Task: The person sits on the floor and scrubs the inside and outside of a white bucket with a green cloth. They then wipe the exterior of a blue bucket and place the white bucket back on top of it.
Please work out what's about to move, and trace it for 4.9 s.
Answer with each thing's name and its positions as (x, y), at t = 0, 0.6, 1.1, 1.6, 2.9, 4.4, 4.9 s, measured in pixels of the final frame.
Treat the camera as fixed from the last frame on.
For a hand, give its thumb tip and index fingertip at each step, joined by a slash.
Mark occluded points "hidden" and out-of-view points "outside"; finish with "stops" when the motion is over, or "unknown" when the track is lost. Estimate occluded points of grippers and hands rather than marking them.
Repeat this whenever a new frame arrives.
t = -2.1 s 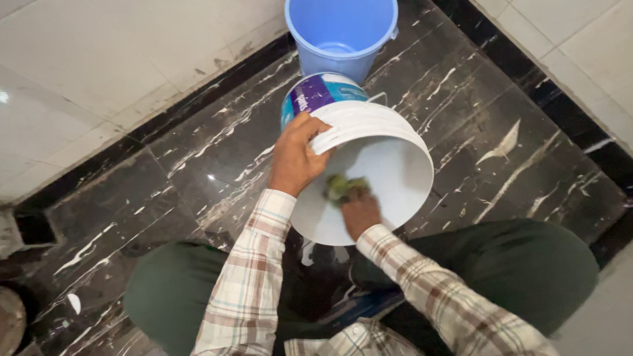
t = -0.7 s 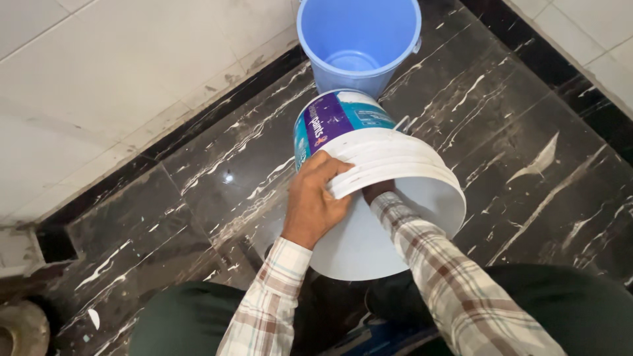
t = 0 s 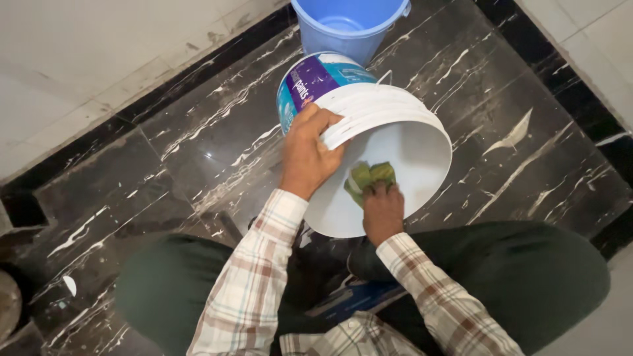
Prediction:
green cloth: (369, 180) (382, 186) (366, 194) (323, 215) (352, 182) (319, 206) (322, 209)
left hand: (347, 135)/(339, 123) (354, 143)/(344, 129) (357, 148)/(352, 133) stops
right hand: (372, 212)/(367, 195) (385, 214)/(382, 200) (372, 222)/(369, 207) (330, 230)/(326, 212) (359, 203)/(353, 187) (318, 213)/(320, 190) (321, 215)/(320, 197)

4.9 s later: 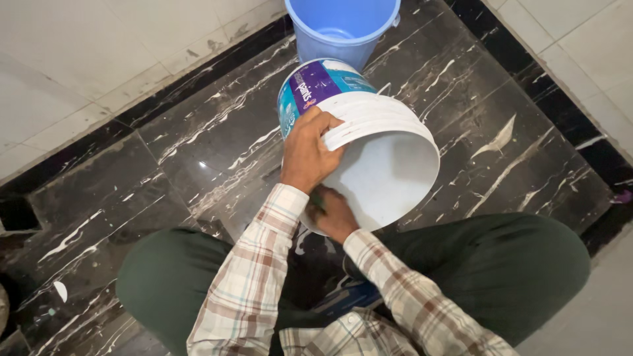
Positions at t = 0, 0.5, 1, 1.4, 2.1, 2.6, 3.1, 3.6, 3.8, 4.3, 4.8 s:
green cloth: (315, 205) (344, 198) (382, 184) (355, 200) (370, 189) (319, 212) (317, 209) (341, 192) (313, 203) (321, 203) (345, 191)
left hand: (346, 137)/(341, 127) (341, 129)/(334, 122) (345, 136)/(340, 126) (350, 140)/(343, 131) (344, 139)/(336, 127) (342, 136)/(334, 127) (341, 137)/(331, 125) (340, 132)/(331, 125) (337, 133)/(329, 127) stops
right hand: (314, 211)/(314, 194) (342, 217)/(338, 201) (373, 208)/(371, 194) (350, 218)/(344, 206) (372, 212)/(369, 196) (321, 225)/(319, 206) (310, 213)/(306, 201) (347, 209)/(344, 192) (307, 202)/(303, 189) (322, 208)/(320, 192) (338, 209)/(340, 188)

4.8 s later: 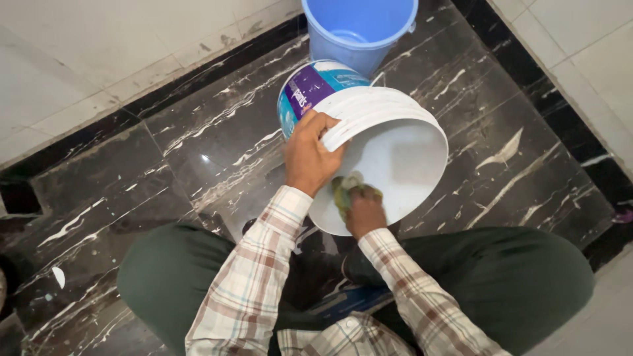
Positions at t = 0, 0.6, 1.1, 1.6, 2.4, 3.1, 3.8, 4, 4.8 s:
green cloth: (351, 193) (367, 184) (319, 203) (339, 149) (382, 127) (331, 193) (350, 151) (319, 183) (337, 183)
left hand: (345, 133)/(334, 127) (341, 133)/(331, 126) (336, 128)/(326, 120) (344, 128)/(324, 119) (347, 130)/(327, 126) (349, 135)/(326, 128) (347, 139)/(329, 127) (346, 138)/(326, 129) (363, 145)/(340, 132)
right hand: (343, 210)/(346, 190) (368, 204)/(368, 187) (317, 208)/(315, 188) (341, 144)/(339, 124) (398, 128)/(391, 111) (334, 211)/(332, 191) (362, 149)/(347, 134) (319, 191)/(312, 176) (333, 177)/(333, 147)

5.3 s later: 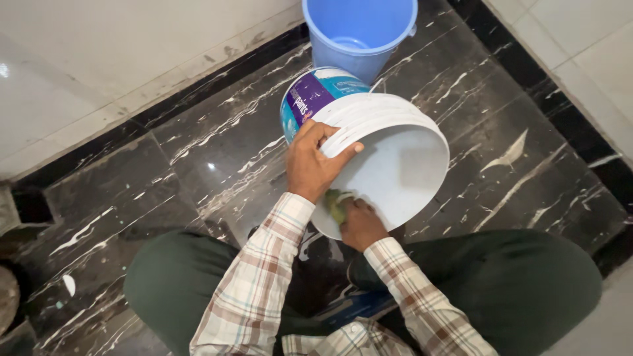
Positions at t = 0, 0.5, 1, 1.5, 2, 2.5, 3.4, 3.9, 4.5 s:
green cloth: (338, 205) (333, 196) (332, 208) (329, 209) (332, 199) (352, 205) (377, 187) (350, 202) (330, 216)
left hand: (360, 148)/(335, 138) (354, 142)/(331, 137) (357, 146)/(332, 137) (344, 139)/(323, 136) (353, 146)/(330, 139) (355, 146)/(330, 139) (365, 152)/(339, 142) stops
right hand: (345, 226)/(344, 203) (327, 194)/(325, 162) (334, 220)/(332, 197) (339, 224)/(332, 202) (328, 182)/(325, 161) (359, 223)/(353, 204) (372, 205)/(369, 187) (362, 213)/(356, 197) (320, 211)/(321, 193)

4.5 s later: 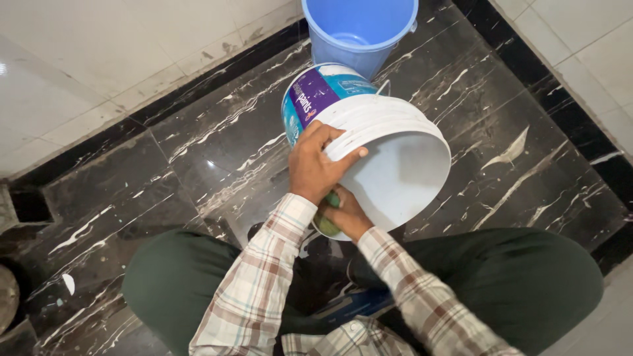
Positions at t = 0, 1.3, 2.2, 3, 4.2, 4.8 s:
green cloth: (328, 213) (334, 203) hidden (348, 210) (370, 207) (369, 201)
left hand: (366, 152)/(343, 139) (369, 160)/(346, 144) (371, 162)/(350, 140) (375, 170)/(353, 152) (375, 176)/(355, 153) (344, 145)/(327, 138)
right hand: (318, 207)/(319, 190) (333, 209)/(331, 198) (317, 180)/(318, 163) (358, 234)/(355, 224) (369, 220)/(366, 208) (373, 224)/(373, 201)

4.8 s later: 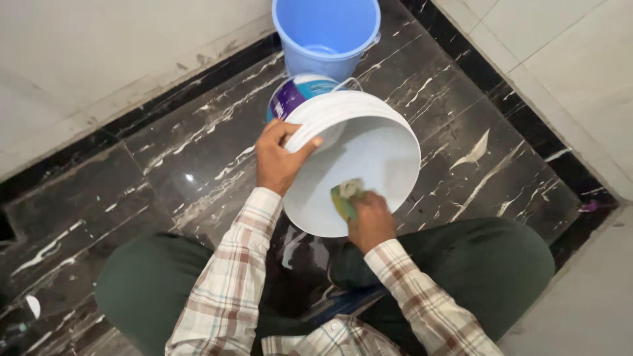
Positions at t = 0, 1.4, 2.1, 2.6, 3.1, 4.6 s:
white paint bucket with purple and teal label: (345, 153) (335, 164) (337, 158) (336, 153) (332, 151) (343, 150)
green cloth: (347, 198) (371, 148) (331, 201) (344, 180) (346, 179) (300, 165)
left hand: (320, 142)/(303, 136) (297, 137)/(283, 117) (280, 130)/(268, 129) (274, 127)/(264, 130) (261, 135)/(258, 143) (269, 150)/(270, 157)
right hand: (352, 219)/(350, 198) (366, 147)/(377, 120) (336, 222)/(337, 213) (342, 197)/(346, 185) (344, 198)/(347, 191) (296, 183)/(298, 165)

